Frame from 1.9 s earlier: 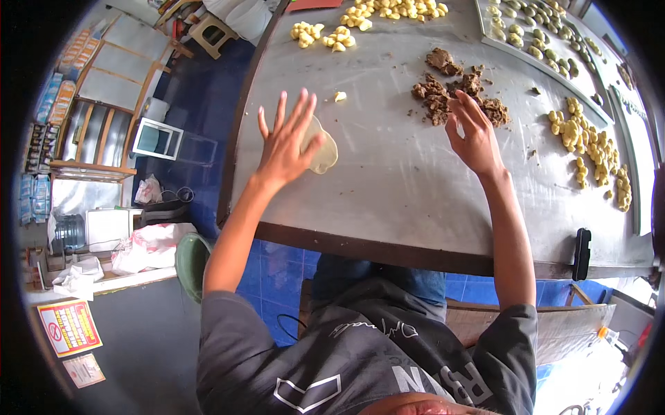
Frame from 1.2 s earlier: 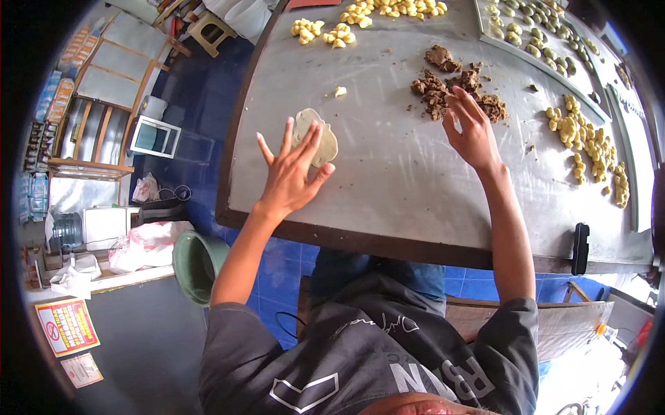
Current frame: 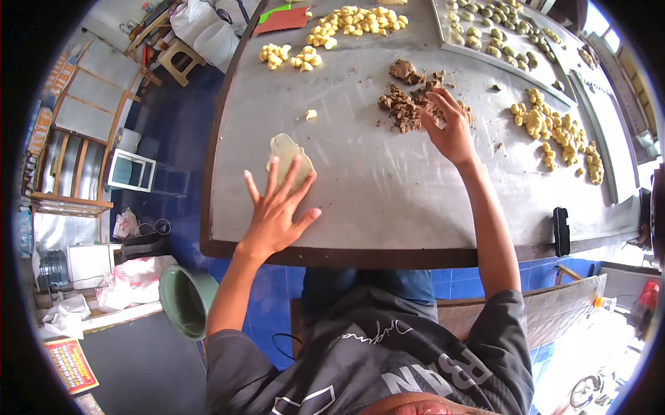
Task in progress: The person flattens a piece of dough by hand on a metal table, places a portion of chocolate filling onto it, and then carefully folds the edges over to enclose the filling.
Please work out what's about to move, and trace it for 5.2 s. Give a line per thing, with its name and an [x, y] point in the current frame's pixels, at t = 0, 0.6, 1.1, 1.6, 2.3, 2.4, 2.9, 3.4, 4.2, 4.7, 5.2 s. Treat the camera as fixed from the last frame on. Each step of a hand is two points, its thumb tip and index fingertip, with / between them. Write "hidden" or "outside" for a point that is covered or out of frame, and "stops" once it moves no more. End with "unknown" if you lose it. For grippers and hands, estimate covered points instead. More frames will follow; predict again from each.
small lump of chocolate filling: hidden hidden [415, 87] [426, 67] [364, 146] [360, 143] [364, 151] [378, 140] [392, 163] [385, 119] [370, 145]
left hand: [313, 204]/[301, 167] [200, 227]/[194, 198] [201, 224]/[202, 197] [205, 219]/[201, 193] [217, 214]/[207, 190] [219, 214]/[207, 192] [227, 212]/[213, 191] [228, 211]/[213, 190] [233, 210]/[217, 190] stops
right hand: [422, 112]/[424, 93] [391, 129]/[379, 126] [405, 86]/[421, 75] [425, 73]/[425, 65] [368, 155]/[362, 144] [362, 149]/[355, 140] [355, 161]/[358, 155] [370, 141]/[371, 135] [394, 168]/[391, 161] [396, 125]/[384, 117] [383, 156]/[378, 141]

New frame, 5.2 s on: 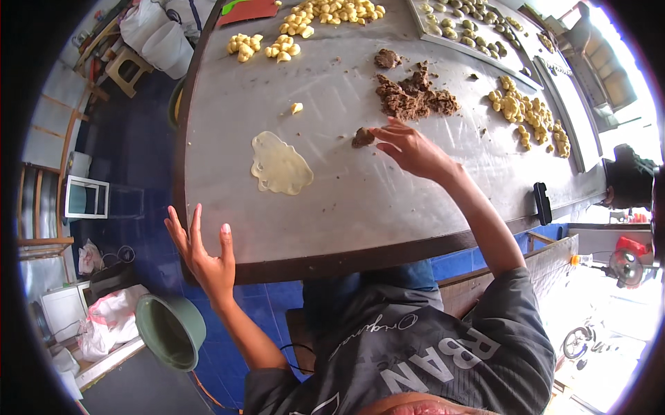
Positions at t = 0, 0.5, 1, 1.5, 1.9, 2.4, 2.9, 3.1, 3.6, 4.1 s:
small lump of chocolate filling: [363, 138] [353, 132] [368, 153] [355, 133] [327, 126] [380, 109] [433, 83] [442, 82] [449, 56] [439, 56]
right hand: [378, 149]/[371, 133] [353, 140]/[349, 135] [374, 156]/[365, 145] [359, 137]/[349, 132] [335, 129]/[327, 126] [376, 123]/[370, 117] [434, 69]/[427, 72] [449, 69]/[443, 69] [446, 47]/[440, 46] [428, 53]/[426, 50]

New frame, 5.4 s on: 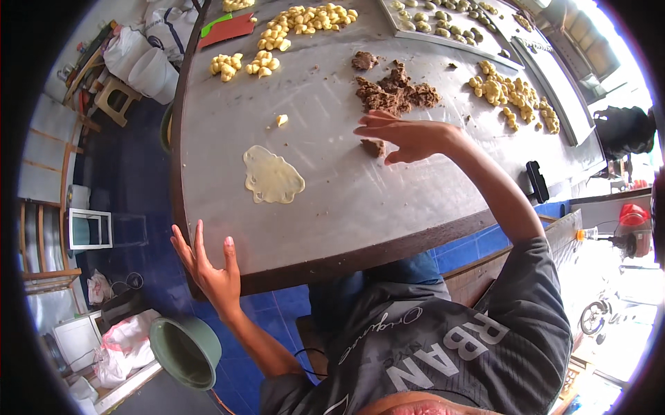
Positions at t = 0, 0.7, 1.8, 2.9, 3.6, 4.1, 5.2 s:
small lump of chocolate filling: [373, 147] [361, 154] hidden hidden hidden [362, 120] hidden
right hand: [385, 165]/[354, 132] [366, 172]/[355, 157] [344, 163]/[342, 128] [350, 174]/[351, 164] [344, 178]/[340, 157] [354, 127]/[351, 123] [337, 61]/[341, 54]

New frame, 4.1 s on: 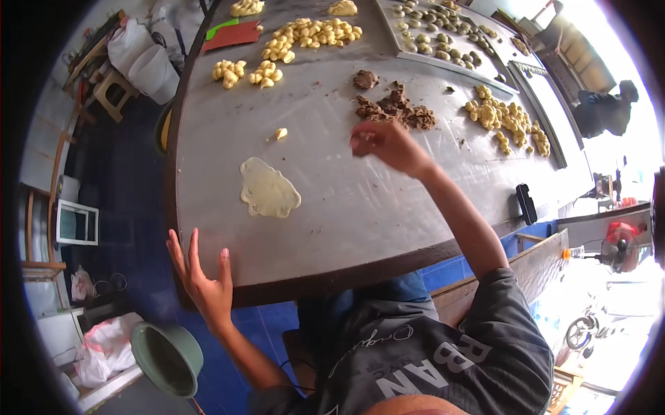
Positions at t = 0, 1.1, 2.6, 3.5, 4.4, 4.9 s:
small lump of chocolate filling: [364, 139] hidden [339, 107] [335, 148] [340, 173] [334, 173]
right hand: [356, 146]/[352, 141] [342, 77]/[346, 70] [345, 92]/[333, 100] [328, 155]/[322, 143] [291, 153]/[300, 107] [329, 182]/[316, 160]

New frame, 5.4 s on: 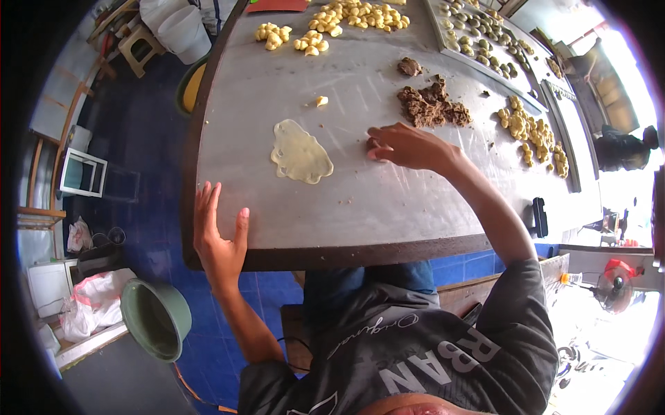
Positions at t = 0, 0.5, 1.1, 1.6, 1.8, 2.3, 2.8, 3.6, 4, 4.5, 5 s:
right hand: [378, 162]/[375, 151] [385, 165]/[369, 154] [369, 164]/[359, 143] [378, 160]/[370, 137] [379, 166]/[365, 150] [386, 162]/[377, 145] [379, 158]/[371, 144] [385, 162]/[374, 134] [368, 125]/[383, 88] [364, 113]/[379, 81] [368, 145]/[366, 129]

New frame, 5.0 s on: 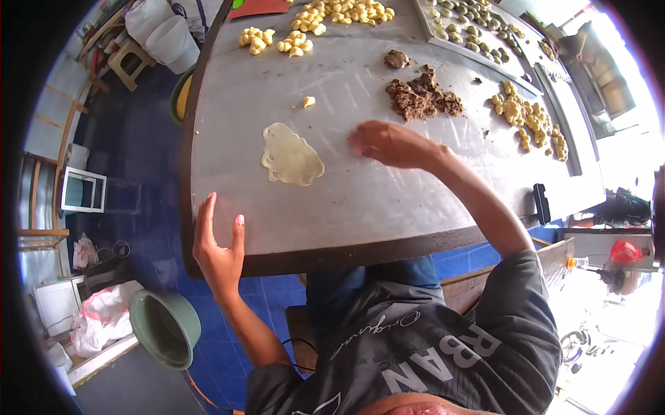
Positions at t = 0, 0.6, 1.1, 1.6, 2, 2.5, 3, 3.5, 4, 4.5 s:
small lump of chocolate filling: [365, 145] [385, 145] [387, 146] [392, 140] [391, 145] [399, 143] [396, 137] [394, 141] [293, 156] [291, 156]
right hand: [359, 143]/[355, 126] [387, 159]/[373, 137] [389, 162]/[371, 140] [394, 159]/[385, 129] [397, 158]/[381, 141] [399, 151]/[385, 139] [398, 152]/[385, 131] [390, 152]/[378, 141] [299, 168]/[284, 152] [313, 144]/[309, 122]

